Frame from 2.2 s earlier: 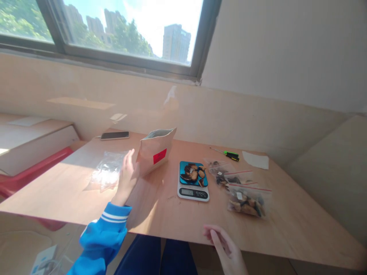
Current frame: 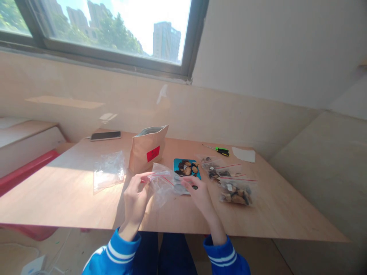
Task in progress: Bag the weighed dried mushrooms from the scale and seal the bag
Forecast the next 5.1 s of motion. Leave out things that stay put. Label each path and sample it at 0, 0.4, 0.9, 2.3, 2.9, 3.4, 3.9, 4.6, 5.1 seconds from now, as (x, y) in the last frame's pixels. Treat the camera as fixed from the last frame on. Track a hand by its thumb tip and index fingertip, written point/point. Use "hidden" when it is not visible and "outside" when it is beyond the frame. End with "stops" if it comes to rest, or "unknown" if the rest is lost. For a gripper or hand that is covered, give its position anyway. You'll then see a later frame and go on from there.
portion of dried mushrooms: (188, 169) (187, 168) (187, 169) (186, 168) (186, 166) (182, 163) (183, 164) (179, 151) (170, 197)
left hand: (152, 178)/(153, 176) (159, 175)/(155, 173) (163, 179)/(158, 170) (159, 177)/(155, 178) (160, 178)/(156, 178) (162, 178)/(158, 178) (160, 178)/(155, 179) (162, 178)/(158, 178) (160, 180)/(154, 181)
right hand: (185, 178)/(181, 177) (182, 174)/(186, 166) (189, 175)/(186, 169) (186, 172)/(187, 162) (191, 167)/(189, 166) (187, 160)/(186, 156) (181, 165)/(181, 158) (180, 154)/(178, 143) (177, 180)/(180, 169)

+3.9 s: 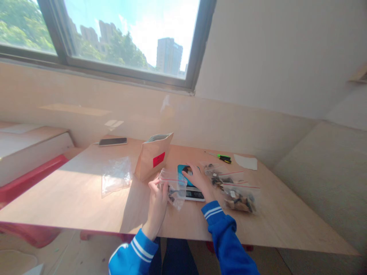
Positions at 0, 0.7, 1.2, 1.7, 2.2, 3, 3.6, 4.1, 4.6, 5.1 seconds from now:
clear zip bag with red seal: (173, 190) (177, 190) (176, 191) (176, 202) (170, 218) (170, 220) (166, 220) (168, 220) (171, 220) (172, 217)
portion of dried mushrooms: (188, 170) (186, 156) (178, 197) (176, 210) (171, 230) (167, 226) (164, 225) (165, 223) (169, 223) (170, 220)
left hand: (165, 183)/(161, 184) (169, 182)/(164, 182) (166, 185)/(161, 185) (158, 192)/(157, 188) (147, 196)/(146, 198) (148, 199)/(146, 198) (146, 201)/(143, 197) (147, 204)/(145, 201) (151, 203)/(149, 201) (152, 202)/(150, 201)
right hand: (185, 171)/(185, 164) (186, 160)/(184, 149) (183, 184)/(185, 175) (195, 195)/(191, 196) (193, 200)/(191, 196) (191, 205)/(190, 206) (193, 211)/(185, 206) (194, 204)/(190, 203) (199, 207)/(194, 205) (203, 204)/(195, 202)

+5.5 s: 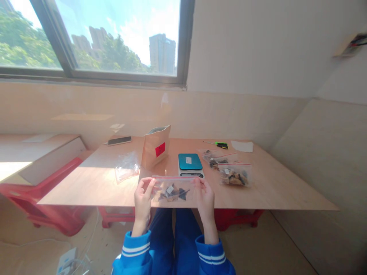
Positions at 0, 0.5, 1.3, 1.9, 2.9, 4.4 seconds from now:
left hand: (155, 180)/(154, 182) (157, 179)/(159, 181) (152, 179)/(154, 182) (165, 182)/(166, 183) (170, 185)/(170, 185) (166, 184)/(168, 185)
right hand: (197, 179)/(193, 181) (192, 179)/(191, 179) (189, 181)/(188, 182) (179, 185)/(176, 181) (178, 186)/(177, 187) (176, 186)/(174, 186)

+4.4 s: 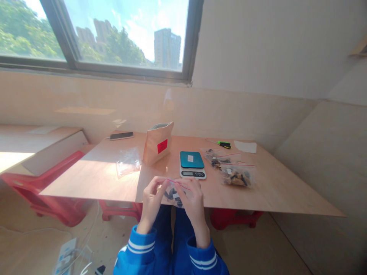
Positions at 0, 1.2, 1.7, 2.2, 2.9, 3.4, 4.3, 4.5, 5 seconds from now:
left hand: (168, 181)/(169, 183) (169, 183)/(170, 187) (170, 184)/(171, 186) (171, 185)/(174, 187) (172, 185)/(172, 186) (167, 183)/(168, 183) (171, 186)/(170, 187) (173, 188)/(173, 188) (162, 184)/(164, 187)
right hand: (178, 184)/(175, 183) (176, 186)/(176, 190) (176, 186)/(176, 187) (176, 186)/(176, 187) (181, 183)/(177, 189) (177, 184)/(176, 185) (176, 186)/(175, 190) (181, 185)/(178, 192) (184, 186)/(181, 193)

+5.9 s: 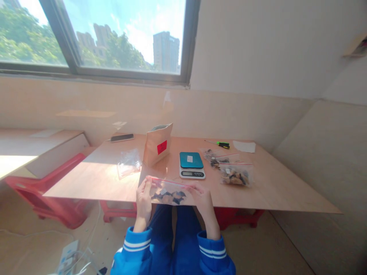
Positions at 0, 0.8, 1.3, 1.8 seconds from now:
clear zip bag with red seal: (170, 192) (210, 183) (239, 183) (239, 181)
portion of dried mushrooms: (169, 196) (210, 188) (239, 187) (239, 184)
left hand: (151, 177)/(156, 183) (171, 180)/(174, 180) (157, 174)/(159, 172) (155, 128)/(156, 130)
right hand: (186, 186)/(183, 186) (221, 176)/(224, 169) (237, 185)/(256, 183) (201, 174)/(205, 161)

